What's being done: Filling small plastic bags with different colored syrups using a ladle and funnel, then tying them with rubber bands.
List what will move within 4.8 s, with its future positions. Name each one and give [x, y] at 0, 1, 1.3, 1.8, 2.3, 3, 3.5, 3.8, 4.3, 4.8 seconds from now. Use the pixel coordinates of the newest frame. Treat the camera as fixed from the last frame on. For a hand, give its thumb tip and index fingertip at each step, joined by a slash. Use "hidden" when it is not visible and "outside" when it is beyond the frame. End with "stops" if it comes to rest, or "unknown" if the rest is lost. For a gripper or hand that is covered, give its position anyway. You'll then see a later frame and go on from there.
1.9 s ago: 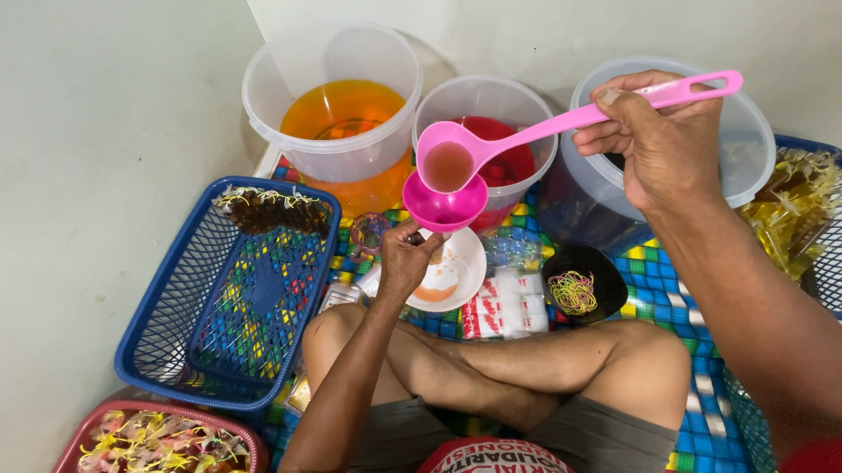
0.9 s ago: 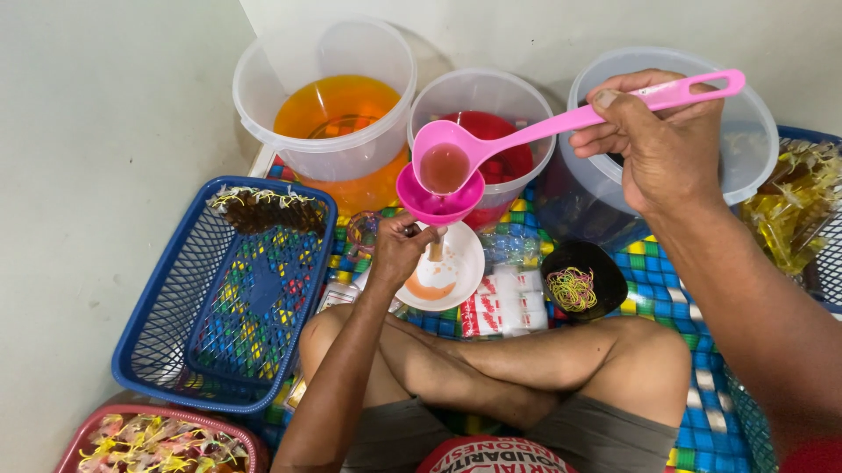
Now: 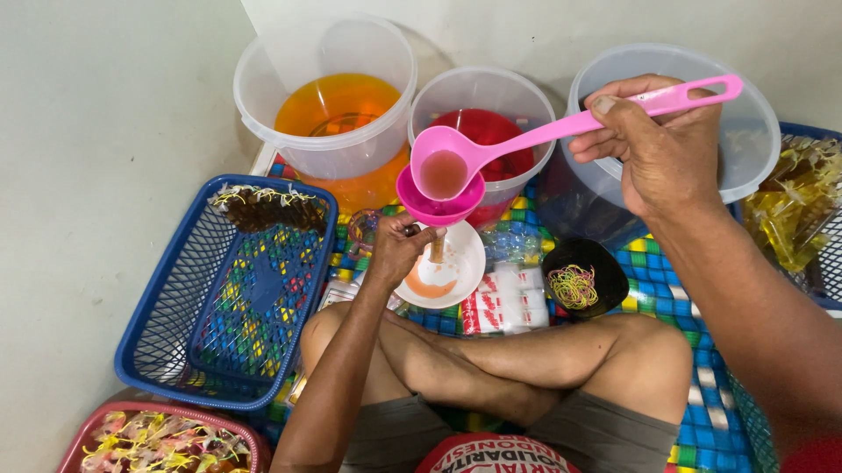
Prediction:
pink plastic ladle: [535, 137] [527, 144] [526, 144] [525, 146] [523, 147] [552, 144] [668, 93] [724, 99] [769, 102] [763, 117]
magenta plastic funnel: [439, 204] [439, 211] [439, 212] [439, 212] [440, 216] [471, 215] [538, 185] [567, 193] [592, 193] [592, 185]
small narrow plastic bag of brown syrup: [437, 248] [435, 251] [435, 251] [436, 252] [439, 254] [459, 249] [523, 230] [551, 237] [572, 241] hidden
left hand: [440, 232]/[440, 217] [436, 237]/[438, 224] [438, 238]/[438, 223] [437, 238]/[438, 224] [438, 240]/[439, 235] [460, 236]/[462, 228] [529, 218]/[532, 209] [557, 227]/[562, 211] [582, 226]/[585, 216] [586, 218]/[590, 212]
right hand: [603, 108]/[600, 99] [582, 121]/[579, 110] [581, 122]/[579, 112] [578, 126]/[577, 115] [587, 118]/[582, 110] [623, 112]/[616, 104] [761, 38]/[752, 46] [840, 56]/[822, 59] outside [785, 132]/[790, 121]

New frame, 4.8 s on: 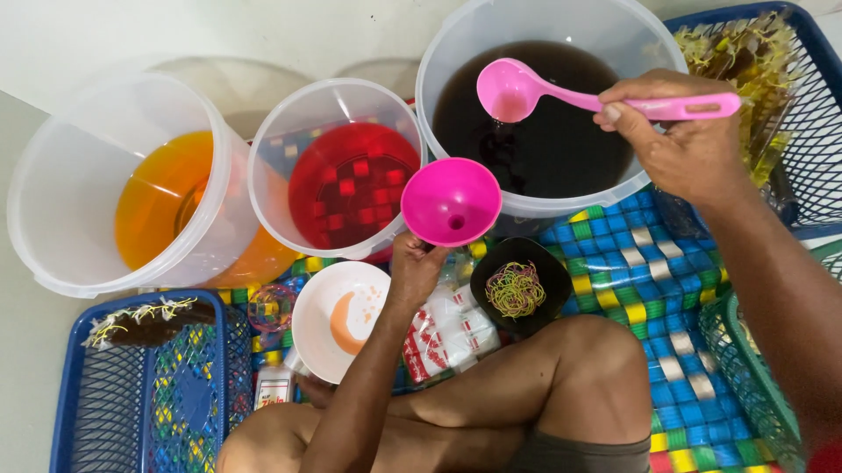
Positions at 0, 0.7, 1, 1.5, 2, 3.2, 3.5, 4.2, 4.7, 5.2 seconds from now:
pink plastic ladle: [579, 100] [579, 106] [613, 85] [523, 117] [384, 182] [416, 261] [405, 278] [409, 288] stops
magenta plastic funnel: [451, 202] [452, 202] [456, 198] [380, 241] [286, 299] [264, 314] [266, 307] [250, 320] [253, 301] [239, 314]
left hand: [456, 241]/[457, 233] [458, 240]/[458, 234] [459, 240]/[460, 232] [385, 285]/[384, 288] [282, 352]/[282, 344] [264, 355]/[266, 363] [266, 351]/[266, 358] [278, 350]/[276, 346] [275, 348]/[273, 342] [281, 343]/[278, 340]
right hand: [608, 112]/[608, 99] [602, 121]/[599, 114] [739, 42]/[723, 54] [584, 104]/[578, 106] [350, 211]/[350, 207] [421, 277]/[425, 286] [376, 325]/[388, 332] [226, 388]/[209, 381] [229, 372]/[216, 366] [249, 360]/[236, 351]

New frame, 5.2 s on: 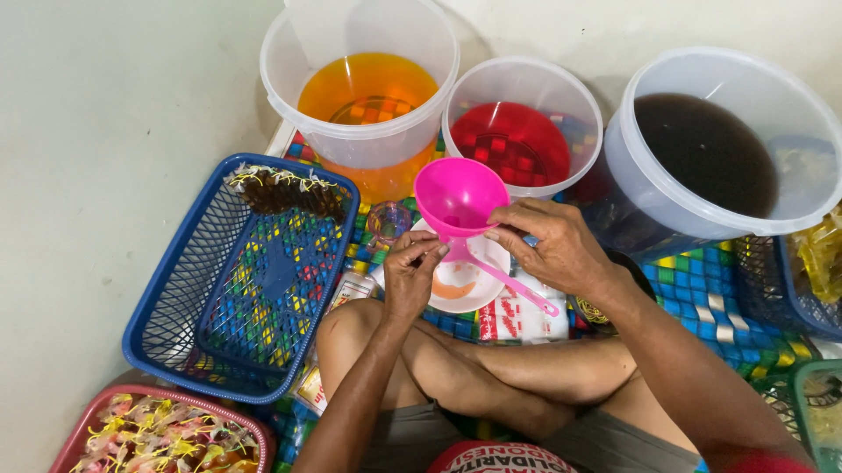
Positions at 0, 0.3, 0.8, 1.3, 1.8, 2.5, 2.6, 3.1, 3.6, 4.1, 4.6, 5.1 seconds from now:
magenta plastic funnel: [460, 197] [452, 188] [382, 186] [382, 206] [396, 218] stops
small narrow plastic bag of brown syrup: [441, 254] [438, 252] [430, 253] [430, 239] [466, 219] [528, 238] [524, 237] [518, 235] [516, 231] [517, 231] [533, 247] [520, 231]
left hand: [447, 247]/[447, 243] [445, 248]/[447, 242] [437, 250]/[439, 242] [432, 239]/[433, 230] [461, 219]/[463, 212] [529, 217]/[536, 217] [527, 219]/[539, 219] [515, 220]/[527, 215] [522, 209]/[529, 203] [526, 207]/[536, 199] [539, 220]/[552, 212] [518, 200]/[525, 202]
right hand: [493, 229]/[484, 217] [482, 220]/[475, 212] [406, 209]/[399, 205] [413, 224]/[401, 202] [474, 224]/[473, 209] [542, 210]/[543, 220] [536, 211]/[540, 219] [529, 208]/[523, 206] [518, 231]/[511, 204] [516, 229]/[513, 216] [542, 225]/[527, 212] [522, 214]/[511, 197]

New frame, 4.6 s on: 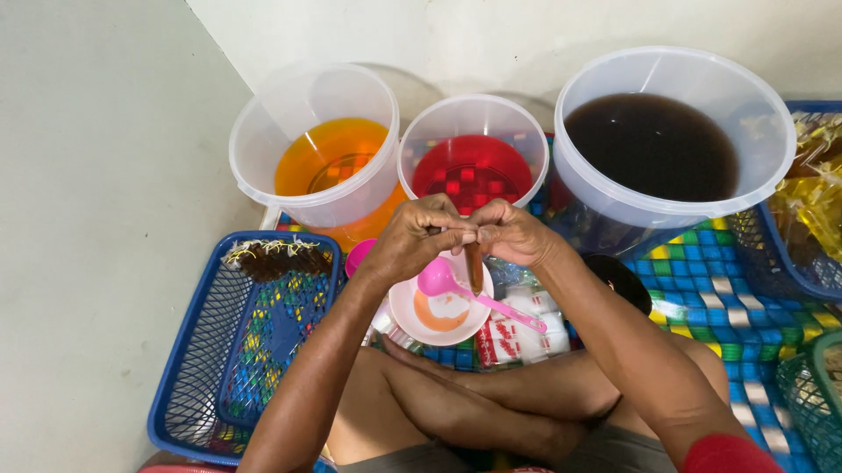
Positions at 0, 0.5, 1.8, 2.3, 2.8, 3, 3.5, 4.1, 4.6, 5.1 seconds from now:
small narrow plastic bag of brown syrup: [474, 265] [461, 252] [454, 253] [459, 271] [461, 266] [472, 272] [474, 283] stops
left hand: [471, 240]/[479, 231] [449, 226]/[454, 227] [434, 243]/[440, 243] [420, 259]/[424, 264] [427, 265]/[427, 271] [428, 269]/[425, 277] [434, 278]/[430, 283] [428, 276]/[424, 282] [433, 277]/[428, 284] [434, 280]/[429, 285]
right hand: [480, 243]/[464, 234] [461, 236]/[450, 222] [449, 270]/[457, 256] [478, 253]/[485, 279] [494, 264]/[491, 256] [497, 281]/[494, 262] [499, 272]/[498, 283] [500, 274]/[493, 256] [502, 264]/[504, 283] [506, 279]/[499, 264]

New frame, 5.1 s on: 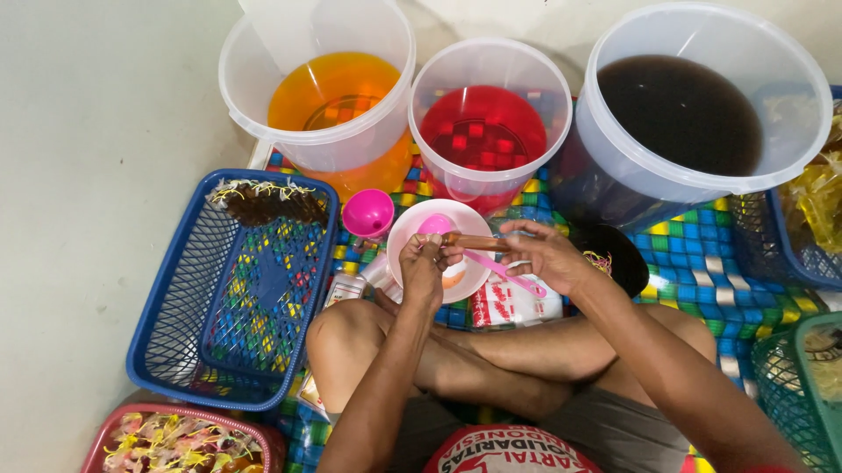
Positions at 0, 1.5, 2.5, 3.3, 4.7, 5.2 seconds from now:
small narrow plastic bag of brown syrup: [476, 243] [486, 242] [493, 239] [492, 206] [498, 207] [522, 241]
left hand: [436, 236]/[430, 240] [445, 237]/[437, 241] [448, 233]/[444, 237] [449, 203]/[445, 205] [451, 201]/[448, 206] [487, 215]/[484, 220]
right hand: [511, 240]/[504, 225] [510, 229]/[509, 253] [531, 213]/[507, 254] [517, 210]/[515, 203] [516, 221]/[520, 193] [527, 235]/[529, 257]

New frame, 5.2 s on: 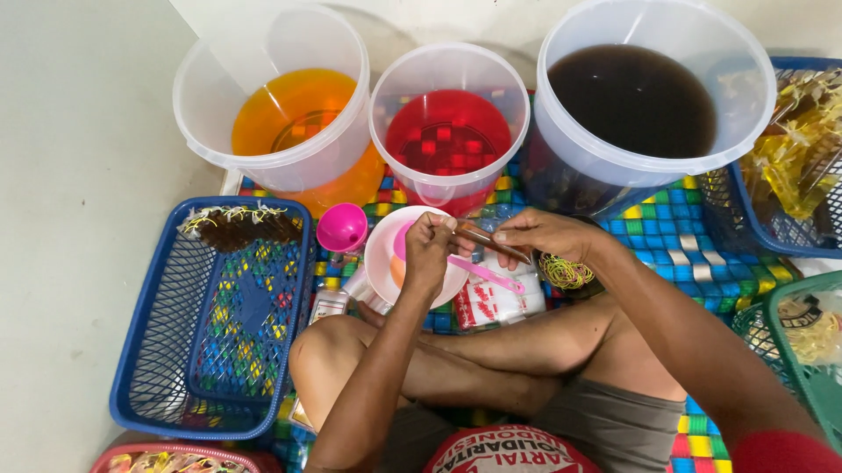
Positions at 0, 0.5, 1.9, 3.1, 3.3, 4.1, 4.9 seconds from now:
small narrow plastic bag of brown syrup: [489, 240] [486, 228] [467, 248] [469, 262] [468, 263] [455, 260] [480, 284]
thin rubber band: hidden hidden hidden [470, 237] [469, 238] [485, 237] [486, 251]
left hand: [452, 219]/[449, 223] [443, 219]/[443, 222] [423, 234]/[423, 240] [466, 247]/[464, 257] [463, 247]/[464, 259] [440, 252]/[438, 260] [453, 265]/[452, 274]
right hand: [493, 234]/[498, 256] [505, 246]/[499, 225] [574, 246]/[569, 241] [477, 240]/[475, 240] [478, 242]/[474, 240] [524, 228]/[523, 230] [498, 234]/[492, 236]

